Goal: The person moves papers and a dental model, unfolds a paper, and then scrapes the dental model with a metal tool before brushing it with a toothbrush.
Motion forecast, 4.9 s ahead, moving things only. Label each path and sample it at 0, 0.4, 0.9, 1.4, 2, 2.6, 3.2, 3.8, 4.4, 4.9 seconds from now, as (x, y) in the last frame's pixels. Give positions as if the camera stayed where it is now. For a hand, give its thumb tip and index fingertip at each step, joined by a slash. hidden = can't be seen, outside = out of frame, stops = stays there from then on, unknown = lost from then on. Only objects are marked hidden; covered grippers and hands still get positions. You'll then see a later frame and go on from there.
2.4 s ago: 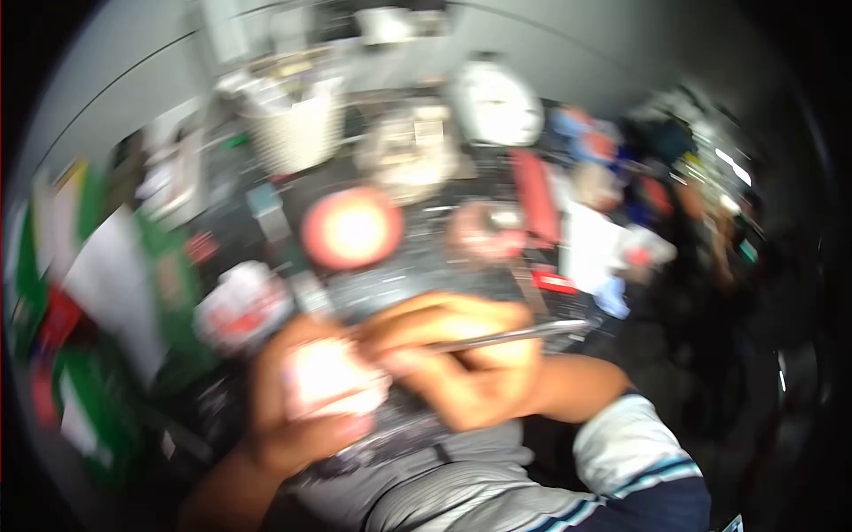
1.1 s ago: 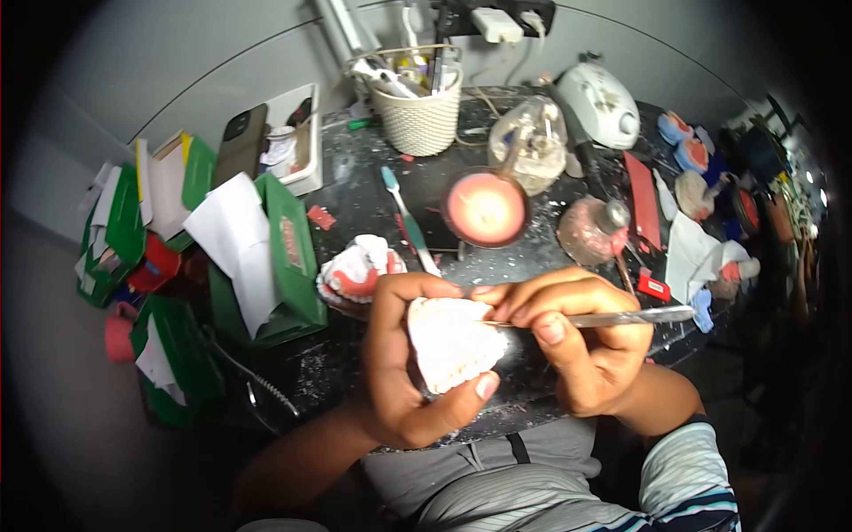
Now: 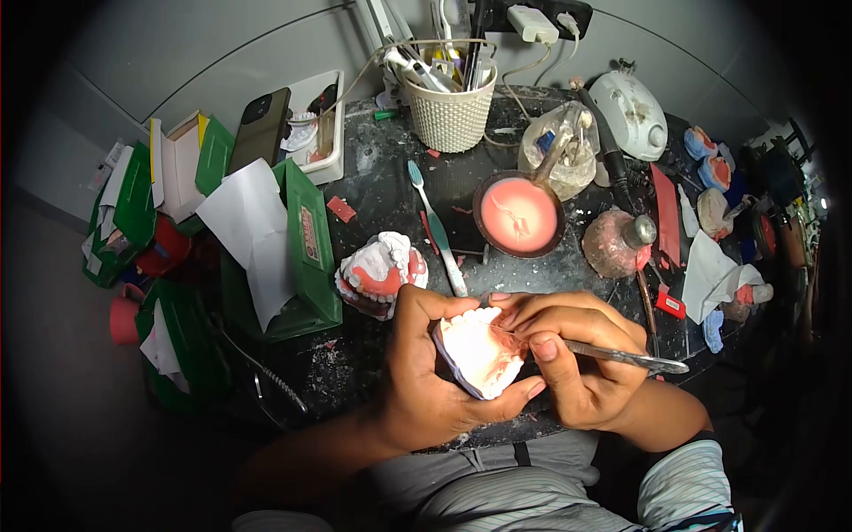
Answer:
white dental model with blue base: (479, 352) (481, 352) (480, 349) (481, 348) (478, 345) (480, 346) (479, 348) (471, 346) (469, 371) (461, 358)
flat metal scraping tool: (596, 352) (598, 347) (606, 333) (604, 325) (602, 320) (607, 314) (605, 323) (612, 328) (619, 344) (609, 344)
left hand: (524, 392)/(469, 311) (533, 408)/(470, 315) (521, 402)/(477, 308) (517, 400)/(478, 307) (508, 388)/(477, 303) (502, 387)/(486, 311) (508, 394)/(481, 311) (485, 385)/(493, 319) (490, 397)/(495, 321) (476, 403)/(492, 327)
right hand: (531, 336)/(527, 320) (536, 334)/(528, 321) (545, 328)/(540, 316) (542, 328)/(535, 316) (544, 321)/(535, 314) (546, 324)/(539, 316) (542, 328)/(536, 320) (545, 333)/(539, 329) (553, 351)/(550, 339) (540, 364)/(534, 346)

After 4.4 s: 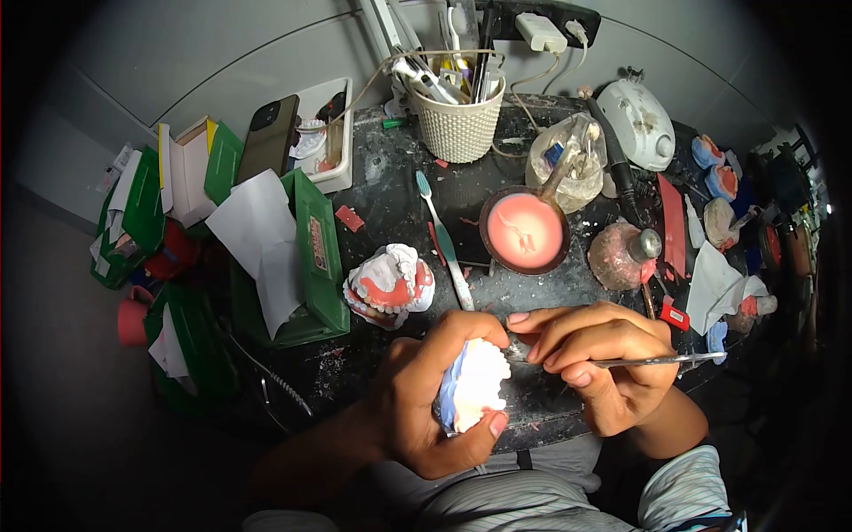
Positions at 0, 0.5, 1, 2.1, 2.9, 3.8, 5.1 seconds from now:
white dental model with blue base: (473, 384) (466, 371) (464, 374) (457, 375) (452, 382) (500, 425) (371, 368)
flat metal scraping tool: (619, 362) (610, 362) (601, 331) (594, 384) (582, 411) hidden (529, 370)
white and teal toothbrush: (443, 239) (443, 239) (443, 239) (443, 239) (443, 239) (443, 239) (486, 410)
left hand: (492, 409)/(499, 336) (479, 415)/(497, 341) (480, 413)/(492, 348) (459, 354)/(496, 350) (455, 354)/(493, 364) (522, 442)/(493, 445) (345, 383)/(372, 297)
right hand: (554, 367)/(552, 355) (541, 380)/(536, 362) (543, 352)/(532, 351) (524, 391)/(521, 372) (511, 408)/(508, 392) (572, 381)/(586, 377) (540, 438)/(509, 417)

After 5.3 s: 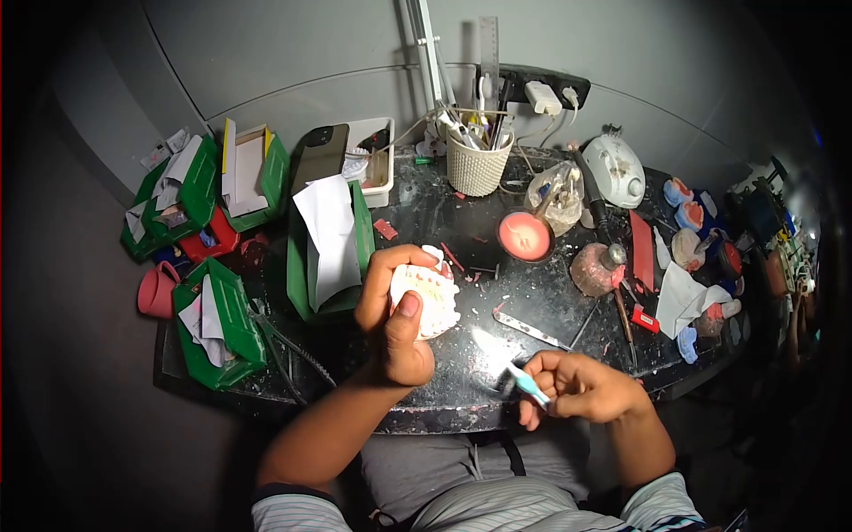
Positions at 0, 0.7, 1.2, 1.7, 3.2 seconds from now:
white dental model with blue base: (426, 301) (464, 325) (467, 323) (471, 328) (477, 332)
flat metal scraping tool: (531, 331) (531, 331) (531, 331) (534, 331) (552, 346)
white and teal toothbrush: (519, 376) (540, 340) (566, 312) (569, 303) (569, 303)
left hand: (409, 298)/(428, 256) (450, 320)/(471, 292) (454, 309)/(475, 297) (464, 324)/(481, 302) (469, 273)/(496, 329)
right hand: (547, 414)/(518, 397) (559, 335)/(566, 345) (574, 321)/(584, 316) (560, 350)/(561, 343) (514, 365)/(514, 347)

